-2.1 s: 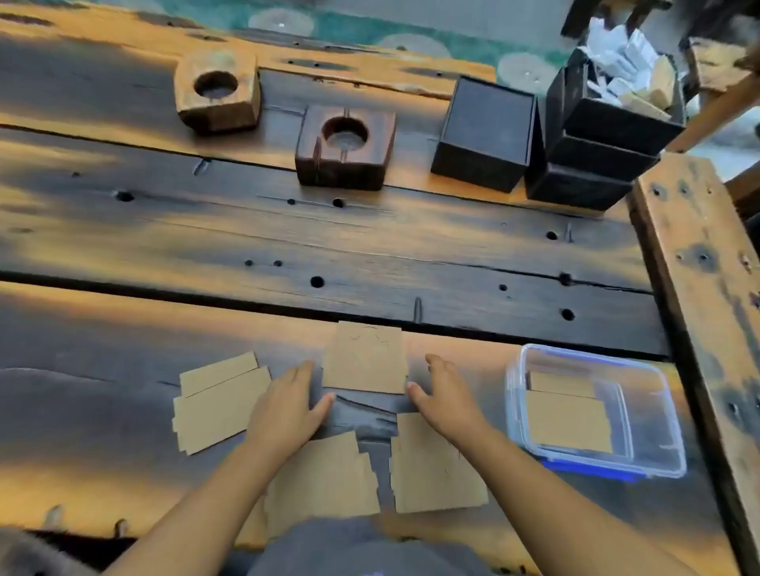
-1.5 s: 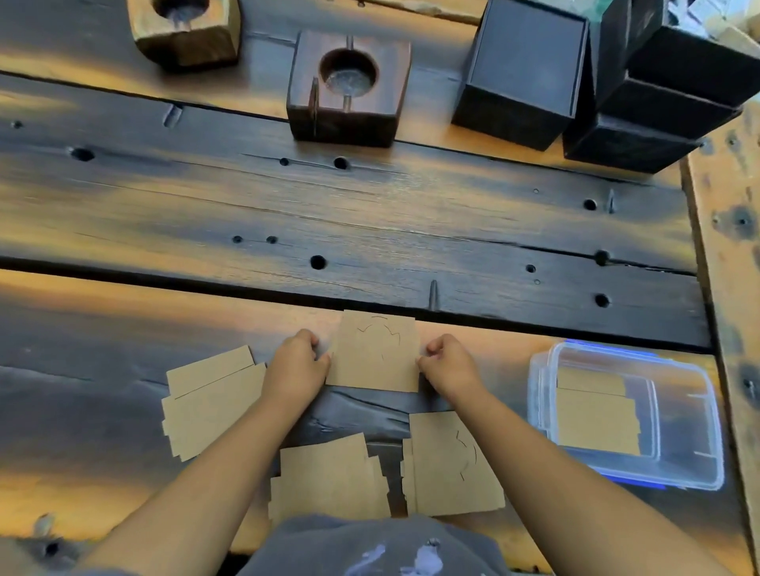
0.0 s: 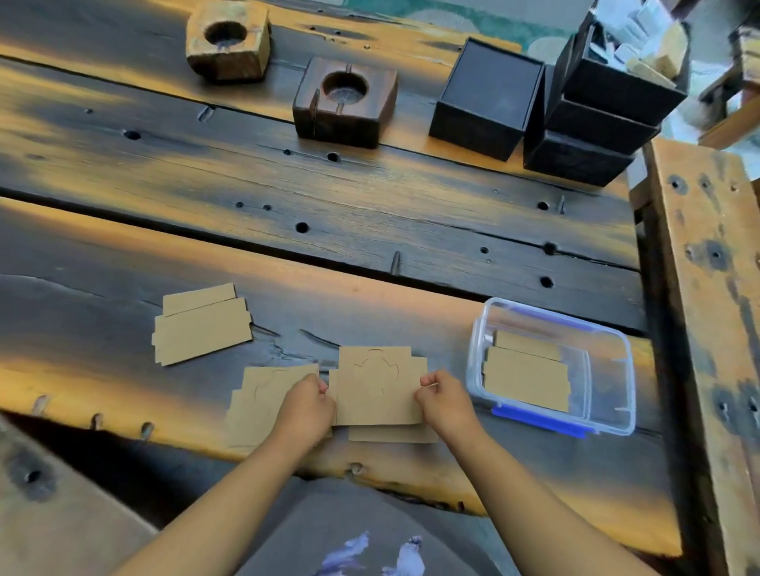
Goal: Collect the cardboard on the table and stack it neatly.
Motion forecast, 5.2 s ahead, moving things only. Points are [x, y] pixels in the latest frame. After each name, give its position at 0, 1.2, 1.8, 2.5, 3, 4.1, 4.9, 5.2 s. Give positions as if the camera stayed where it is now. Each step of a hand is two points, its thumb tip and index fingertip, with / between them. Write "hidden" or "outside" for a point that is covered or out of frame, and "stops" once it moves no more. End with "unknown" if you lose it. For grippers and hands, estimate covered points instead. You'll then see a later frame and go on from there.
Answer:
brown die-cut cardboard: [376, 386] [395, 397] [398, 399] [369, 415] [296, 407] [277, 406] [293, 416] [278, 408]
left hand: [318, 401]/[326, 398] [350, 410]/[353, 402] [353, 412]/[356, 397] [326, 435]/[316, 420] [250, 424]/[244, 409] [241, 420]/[222, 403] [257, 438]/[246, 435] [241, 434]/[231, 431]
right hand: [422, 395]/[419, 390] [438, 412]/[439, 406] [438, 412]/[438, 403] [415, 420]/[423, 414] [343, 416]/[348, 409] [320, 409]/[326, 401] [326, 414]/[337, 405] [316, 404]/[323, 397]

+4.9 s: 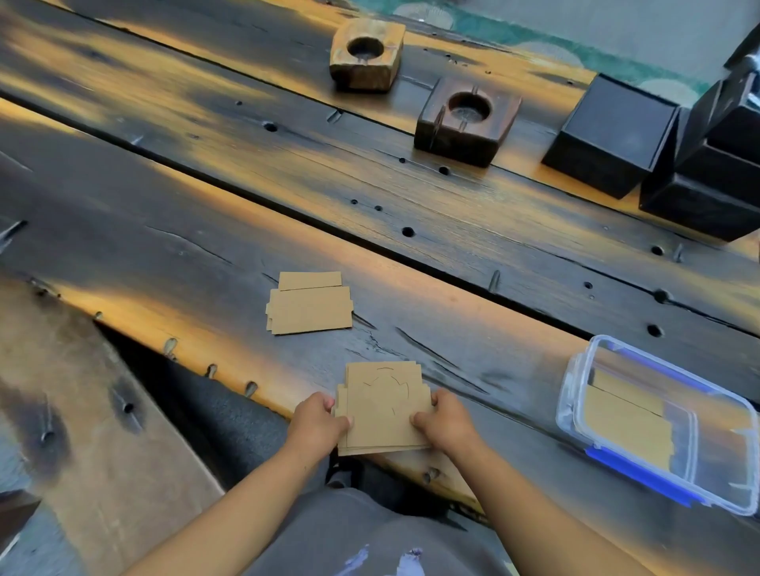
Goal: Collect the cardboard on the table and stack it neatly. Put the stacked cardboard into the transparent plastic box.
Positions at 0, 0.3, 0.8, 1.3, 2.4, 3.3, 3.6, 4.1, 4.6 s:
brown die-cut cardboard: [384, 406] [375, 395] [324, 331] [311, 296] [314, 293] [377, 326] [455, 381] [622, 509] [637, 465]
left hand: [349, 419]/[338, 414] [339, 412]/[328, 406] [294, 339]/[283, 337] [283, 304]/[275, 300] [286, 304]/[270, 291] [346, 331]/[334, 319] [419, 384]/[403, 361] [574, 497]/[557, 468] [593, 457]/[572, 426]
right hand: [414, 413]/[424, 406] [409, 400]/[417, 395] [359, 334]/[369, 331] [344, 299]/[352, 298] [339, 299]/[349, 296] [396, 346]/[411, 347] [477, 410]/[494, 406] [652, 549]/[678, 562] [677, 514]/[680, 505]

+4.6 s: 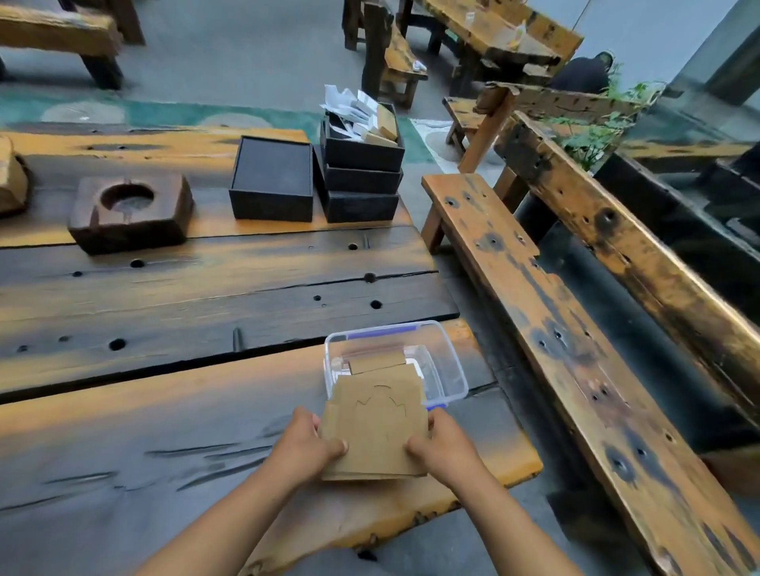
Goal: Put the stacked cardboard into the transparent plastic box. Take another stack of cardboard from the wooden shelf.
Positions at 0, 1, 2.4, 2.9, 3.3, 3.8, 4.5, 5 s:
brown die-cut cardboard: [376, 424] [395, 357] [390, 380] [393, 375] [393, 378] [393, 378] hidden hidden
left hand: [347, 443]/[321, 431] [371, 372]/[348, 364] [367, 388]/[361, 391] [374, 386]/[356, 381] [380, 384]/[378, 375] [445, 483]/[439, 475] outside unknown
right hand: [412, 439]/[417, 428] [422, 363]/[429, 356] [414, 384]/[416, 375] [423, 380]/[423, 369] [435, 392]/[435, 376] [490, 521]/[495, 516] outside unknown

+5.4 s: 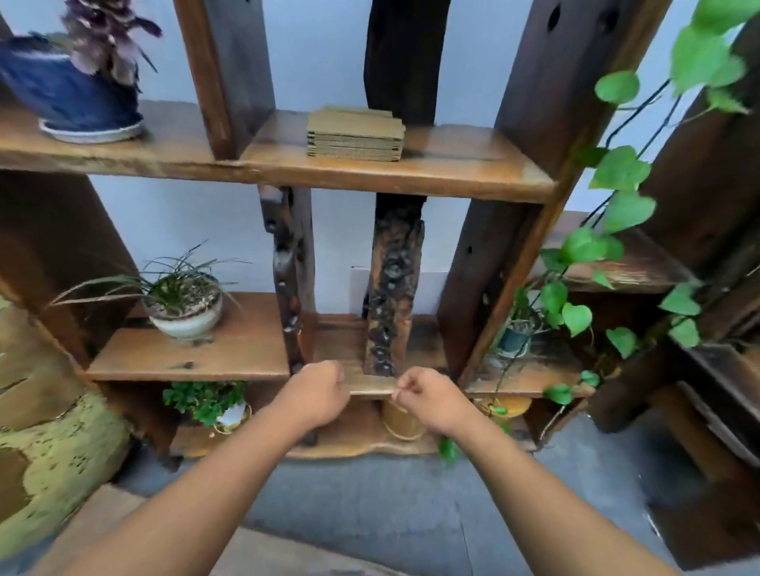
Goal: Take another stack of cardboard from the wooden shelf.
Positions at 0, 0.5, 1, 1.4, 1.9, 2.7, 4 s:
thick stack of brown cardboard: [355, 133] [355, 133] [355, 133] [357, 132] [363, 133] [391, 270] outside
left hand: [345, 387]/[341, 389] [381, 182]/[376, 184] [324, 91]/[306, 96] [334, 116]/[303, 131] [341, 124]/[317, 142] [365, 266]/[348, 288] outside
right hand: [393, 395]/[398, 397] [420, 183]/[420, 188] [399, 110]/[416, 122] [382, 120]/[408, 145] [387, 123]/[404, 138] [420, 269]/[436, 279] outside

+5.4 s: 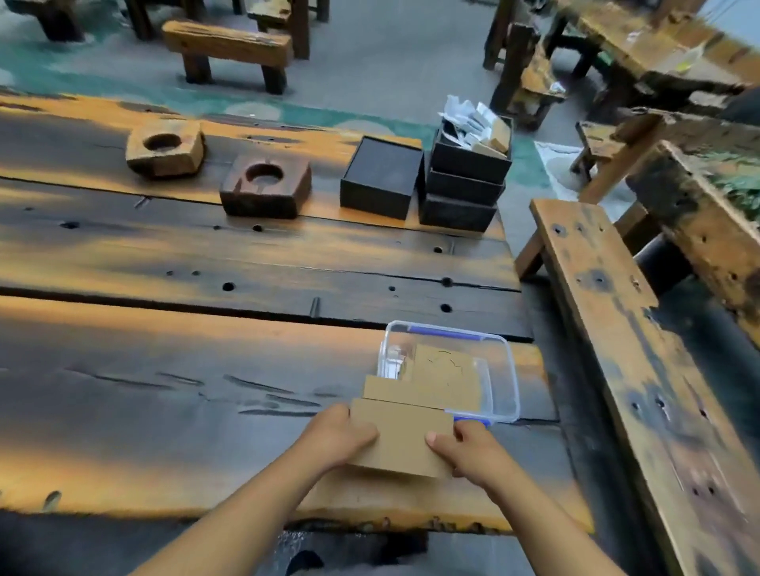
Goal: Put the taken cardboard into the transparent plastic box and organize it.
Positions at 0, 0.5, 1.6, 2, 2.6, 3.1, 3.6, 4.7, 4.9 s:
thick stack of brown cardboard: [401, 428] [462, 373] [449, 377] [445, 379] [445, 377] [443, 378] [441, 382] stops
left hand: [373, 425]/[369, 423] [437, 371]/[426, 373] [431, 375]/[411, 374] [424, 379]/[409, 378] [437, 375]/[416, 361] [445, 371]/[419, 363] [434, 383]/[415, 374] [441, 384]/[415, 375] [442, 385]/[413, 379]
right hand: [428, 437]/[445, 451] [485, 381]/[489, 388] [471, 381]/[479, 383] [464, 383]/[476, 384] [462, 375]/[471, 365] [455, 366]/[456, 370] [453, 373]/[457, 370] [448, 368]/[462, 363] [449, 372]/[455, 368]

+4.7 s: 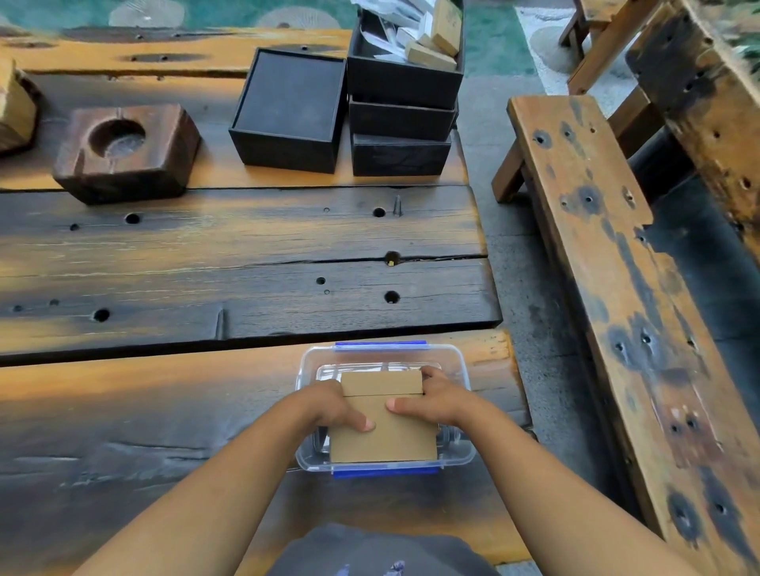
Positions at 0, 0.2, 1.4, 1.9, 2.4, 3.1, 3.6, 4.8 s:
left hand: [376, 428]/[350, 405] [377, 429]/[349, 409] [377, 424]/[345, 404] [376, 425]/[344, 405] [364, 419]/[354, 411] [356, 442]/[353, 425] [353, 442]/[348, 419] [371, 436]/[355, 415]
right hand: [385, 402]/[412, 371] [387, 407]/[403, 381] [391, 419]/[409, 382] [389, 419]/[410, 377] [408, 409]/[419, 400] [407, 425]/[415, 417] [402, 422]/[414, 415] [393, 415]/[408, 407]

